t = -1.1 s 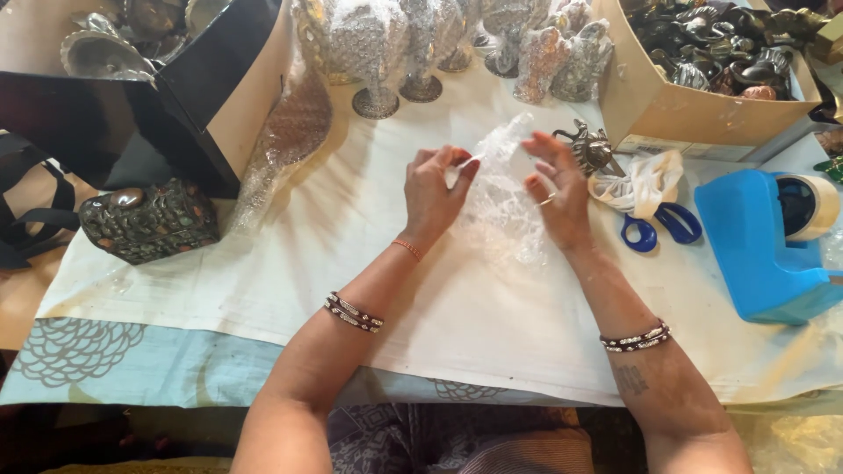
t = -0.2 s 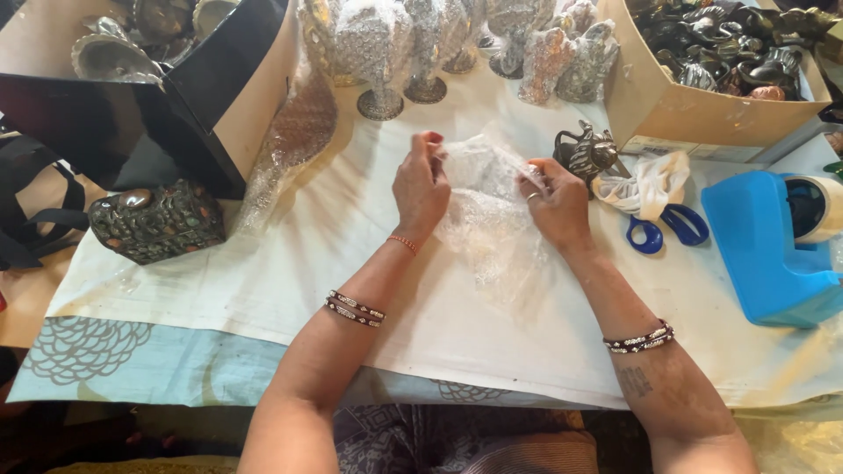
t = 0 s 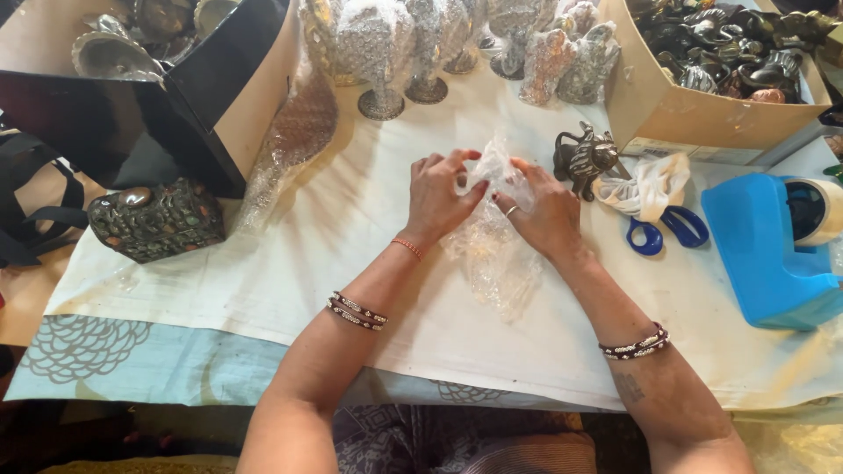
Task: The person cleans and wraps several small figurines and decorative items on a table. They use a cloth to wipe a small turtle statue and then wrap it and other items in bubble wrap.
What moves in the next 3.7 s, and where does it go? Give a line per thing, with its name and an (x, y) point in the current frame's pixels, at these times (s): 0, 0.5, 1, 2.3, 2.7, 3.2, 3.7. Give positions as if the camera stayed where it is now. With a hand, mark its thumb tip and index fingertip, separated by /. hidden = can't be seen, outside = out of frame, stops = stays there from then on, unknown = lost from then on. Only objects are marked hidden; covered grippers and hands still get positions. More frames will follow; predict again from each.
clear bubble wrap sheet: (494, 230) (481, 237) (454, 217) (485, 188) (464, 188) (460, 213) (445, 191)
left hand: (479, 179)/(474, 154) (471, 159)/(460, 160) (406, 127)/(403, 135) (472, 192)/(467, 161) (405, 245)/(414, 246) (420, 199)/(399, 161) (382, 172)/(372, 155)
right hand: (502, 194)/(514, 164) (497, 192)/(502, 194) (506, 202)/(501, 206) (497, 210)/(493, 185) (498, 208)/(486, 187) stops

